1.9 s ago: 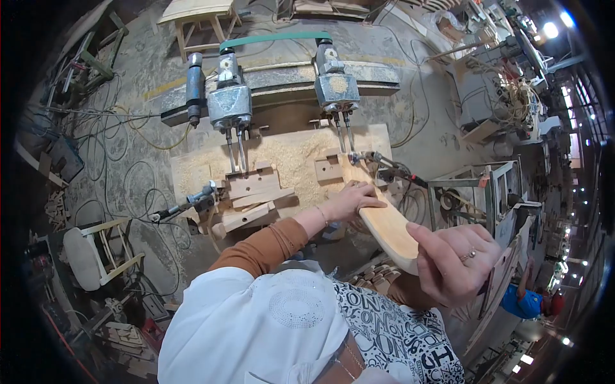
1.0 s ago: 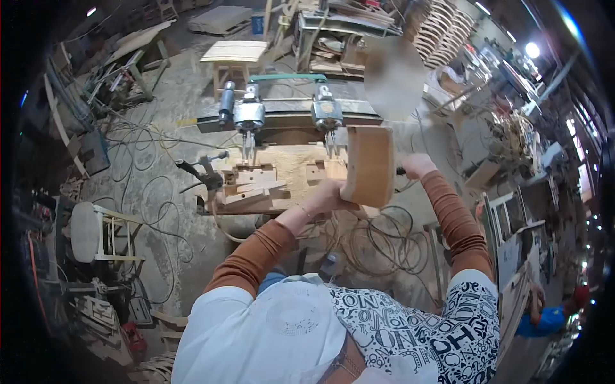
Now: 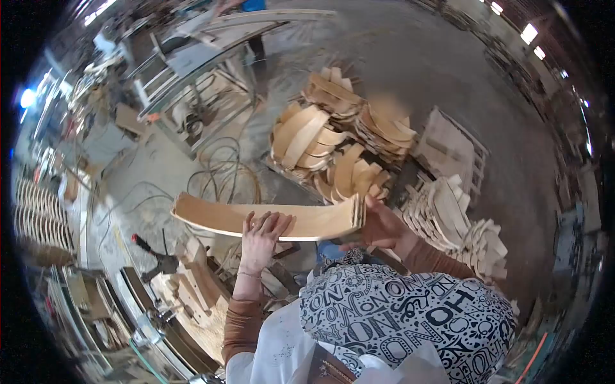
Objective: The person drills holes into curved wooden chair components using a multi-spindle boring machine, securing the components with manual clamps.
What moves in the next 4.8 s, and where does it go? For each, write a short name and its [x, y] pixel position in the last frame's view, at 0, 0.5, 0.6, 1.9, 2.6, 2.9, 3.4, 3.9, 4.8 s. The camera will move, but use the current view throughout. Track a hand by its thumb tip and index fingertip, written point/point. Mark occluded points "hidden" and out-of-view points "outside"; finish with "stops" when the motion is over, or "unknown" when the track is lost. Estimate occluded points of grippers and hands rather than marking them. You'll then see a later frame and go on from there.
curved wooden chair back: [269, 221] [347, 195] [363, 193] hidden hidden hidden hidden hidden hidden
curved wooden chair back: [305, 138] [305, 138] [305, 138] [305, 138] [305, 138] [305, 138] [300, 138] [295, 143] [334, 213]
left hand: [284, 238]/[290, 216] [334, 224]/[343, 200] [320, 233]/[324, 211] [294, 288]/[278, 283] [286, 275]/[274, 268] [262, 230]/[252, 226] [262, 227]/[253, 229] [279, 249]/[270, 248] [310, 268]/[273, 253]
right hand: [369, 195]/[340, 207] [389, 237]/[385, 228] [395, 216]/[390, 215] [350, 230]/[354, 231] [297, 201]/[298, 198] [288, 173]/[291, 164] [283, 173]/[289, 165] [294, 163]/[296, 158] [363, 175]/[329, 170]

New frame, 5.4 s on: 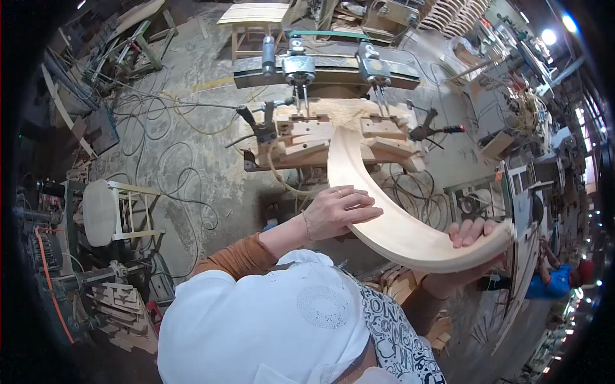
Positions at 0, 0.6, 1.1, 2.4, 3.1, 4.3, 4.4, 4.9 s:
curved wooden chair back: [392, 233] [345, 167] [354, 178] [356, 208] [350, 216] [322, 145] [326, 147] [322, 154]
toggle clamp with black handle: [259, 125] [259, 125] [259, 125] [262, 121] [278, 154] [271, 137] [270, 138] [275, 144]
left hand: [361, 218]/[379, 211] [305, 156]/[315, 133] [300, 151]/[312, 132] [230, 99]/[240, 90] [250, 137]/[256, 124] stops
right hand: [508, 258]/[490, 230] [394, 80]/[378, 75] [398, 68]/[366, 70] [304, 138]/[317, 133] [305, 136]/[318, 132] [381, 44]/[370, 29] [412, 32]/[380, 25] [322, 38]/[343, 56]

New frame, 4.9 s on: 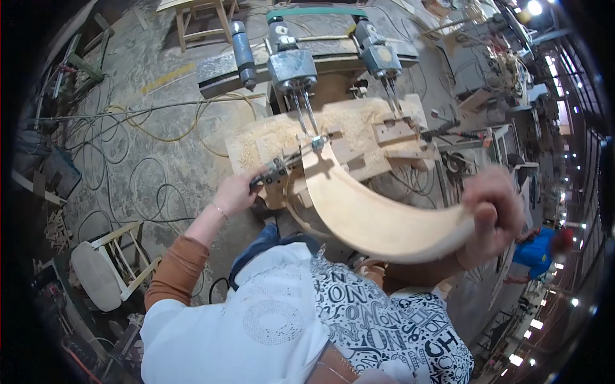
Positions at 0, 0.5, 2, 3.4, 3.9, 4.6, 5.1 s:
curved wooden chair back: [375, 226] [384, 185] [375, 200] [370, 191] [371, 191] [371, 196] [368, 196]
right hand: [484, 214]/[471, 194] [472, 206]/[476, 210] [477, 223]/[477, 205] [475, 219]/[475, 205] [474, 218]/[475, 205] [476, 220]/[477, 208] [474, 218]/[475, 203]

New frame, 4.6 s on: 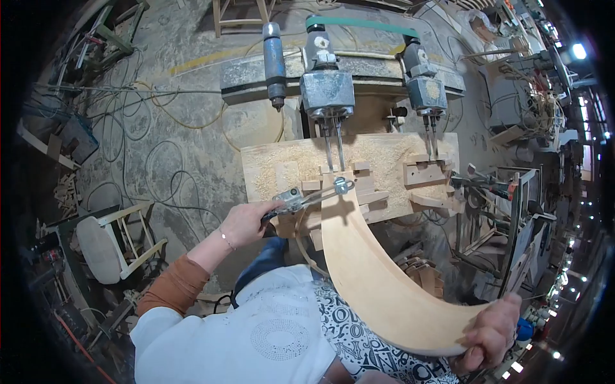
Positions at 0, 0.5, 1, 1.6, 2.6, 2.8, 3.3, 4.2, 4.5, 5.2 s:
curved wooden chair back: [381, 290] [377, 293] [373, 296] [359, 295] [382, 286] [377, 292] [384, 284] [388, 283] [390, 276] [382, 276]
toggle clamp with black handle: [291, 202] [290, 195] [292, 196] [286, 196] [290, 190] [289, 190] [291, 190] [290, 188] [289, 184] [288, 181]
left hand: [266, 221]/[281, 202] [263, 215]/[278, 197] [265, 214]/[278, 198] [266, 211]/[279, 196] [262, 211]/[279, 192] [262, 210]/[279, 192] [261, 211]/[278, 191] [263, 207]/[279, 189] [261, 204]/[278, 185] [259, 201]/[275, 182]
right hand: [468, 347]/[476, 331] [466, 349]/[476, 330] [472, 348]/[475, 327] [489, 330]/[488, 305] [477, 336]/[482, 318] [481, 334]/[481, 318] [480, 337]/[485, 319] [475, 333]/[485, 311] [480, 330]/[488, 308] [489, 318]/[487, 299]

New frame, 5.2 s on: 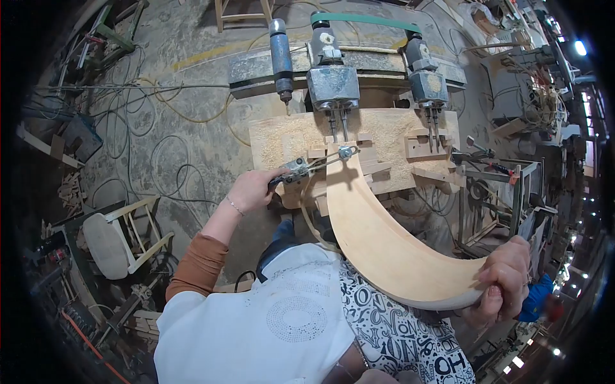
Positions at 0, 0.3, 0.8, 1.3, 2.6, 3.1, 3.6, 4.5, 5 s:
curved wooden chair back: [389, 252] [388, 253] [380, 272] [371, 299] [448, 290] [450, 215] [513, 258] [486, 226] [481, 227]
toggle clamp with black handle: [298, 170] [297, 171] [297, 173] [297, 198] [308, 199] stops
left hand: [270, 189]/[285, 172] [271, 190]/[285, 172] [270, 188]/[284, 172] [285, 214]/[286, 195] [396, 277]/[407, 244] [470, 257]/[470, 226] [495, 266]/[517, 251] [448, 207]/[470, 202] [446, 205]/[469, 203]
right hand: [485, 289]/[483, 273] [487, 293]/[487, 274] [487, 289]/[487, 270] [474, 319]/[475, 309] [510, 344]/[532, 321] [461, 252]/[462, 240] [534, 262]/[534, 247] [519, 252]/[525, 233] [512, 262]/[510, 252]

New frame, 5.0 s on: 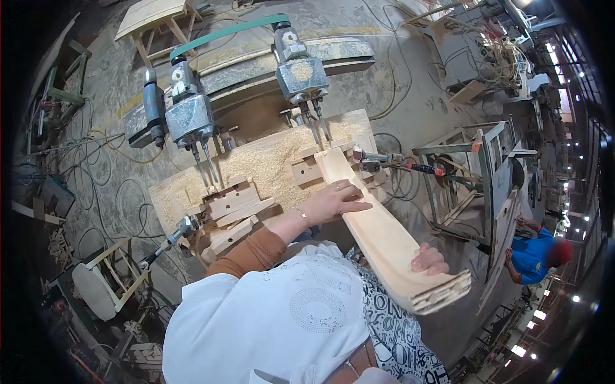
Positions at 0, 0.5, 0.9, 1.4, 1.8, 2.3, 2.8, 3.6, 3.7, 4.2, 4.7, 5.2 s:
curved wooden chair back: [384, 238] [385, 234] [383, 230] [386, 241] [384, 239] [378, 237] [373, 236] [365, 227] [377, 220] [388, 241] [371, 215] [376, 230]
toggle clamp with red-tipped handle: [389, 162] [389, 162] [389, 162] [389, 162] [389, 162] [375, 163] [373, 161] [376, 162] [373, 162] [365, 159] stops
left hand: [344, 212]/[371, 206] [347, 208]/[372, 200] [347, 205]/[371, 200] [346, 205]/[362, 194] [351, 216]/[362, 205] [353, 213]/[361, 205] [353, 212]/[360, 204] [354, 212]/[360, 202] [351, 217]/[362, 205] [352, 215]/[369, 204] stops
right hand: [431, 286]/[427, 272] [411, 277]/[430, 282] [411, 273]/[431, 281] [419, 284]/[425, 275] [437, 272]/[436, 250] [411, 176]/[413, 169] [397, 174]/[386, 161] [396, 172]/[389, 155] [395, 172]/[390, 151] [478, 299]/[508, 242] [421, 305]/[425, 292] [432, 337]/[431, 291]

